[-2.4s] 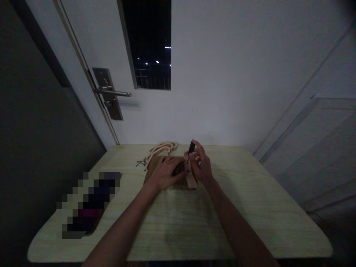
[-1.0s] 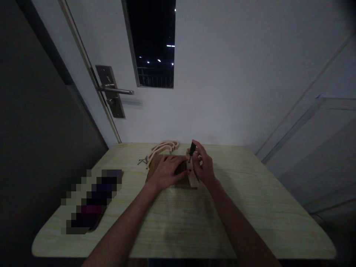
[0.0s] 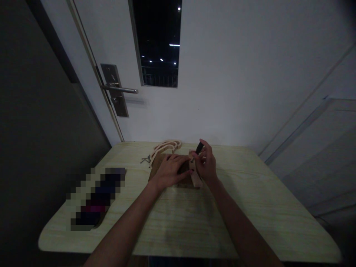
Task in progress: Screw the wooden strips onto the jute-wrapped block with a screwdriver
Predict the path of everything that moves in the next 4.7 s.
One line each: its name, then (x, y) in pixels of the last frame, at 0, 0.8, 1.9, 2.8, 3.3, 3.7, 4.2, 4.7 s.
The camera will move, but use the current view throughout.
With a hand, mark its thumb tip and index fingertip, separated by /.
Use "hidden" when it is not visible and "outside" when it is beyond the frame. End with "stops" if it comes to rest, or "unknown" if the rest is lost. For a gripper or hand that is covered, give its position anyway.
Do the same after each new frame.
small black-handled screwdriver: (199, 150) (196, 147) (196, 149) (196, 147) (194, 146) stops
right hand: (194, 153)/(199, 141) (195, 153)/(200, 140) (197, 152)/(199, 141) (195, 144)/(196, 144) (195, 144)/(189, 143) (191, 143)/(184, 143) (189, 142)/(190, 144) (191, 139)/(190, 140)

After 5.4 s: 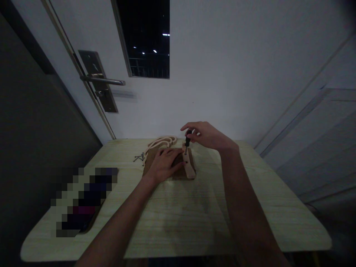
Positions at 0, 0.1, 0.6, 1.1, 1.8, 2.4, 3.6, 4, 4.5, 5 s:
right hand: (189, 136)/(181, 133) (187, 136)/(183, 135) (189, 136)/(184, 134) (185, 133)/(186, 133) (186, 134)/(186, 132) (186, 135)/(183, 136) (187, 135)/(187, 134) (191, 135)/(185, 133) (190, 135)/(185, 136) (188, 136)/(188, 135)

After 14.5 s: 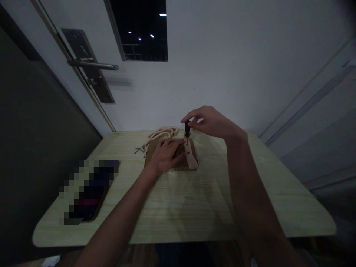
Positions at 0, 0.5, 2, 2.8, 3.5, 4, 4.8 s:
small black-handled screwdriver: (187, 130) (191, 129) (188, 131) (193, 131) (207, 155) (204, 156) (203, 155)
left hand: (187, 154)/(187, 142) (187, 154)/(186, 142) (187, 155)/(186, 142) (186, 152)/(185, 142) (168, 146)/(173, 140) (144, 156)/(144, 156) (180, 151)/(183, 150)
right hand: (188, 124)/(182, 124) (188, 124)/(186, 124) (180, 128)/(186, 126) (184, 132)/(187, 137) (200, 149)/(196, 148) (196, 151)/(193, 149) (196, 149)/(194, 150)

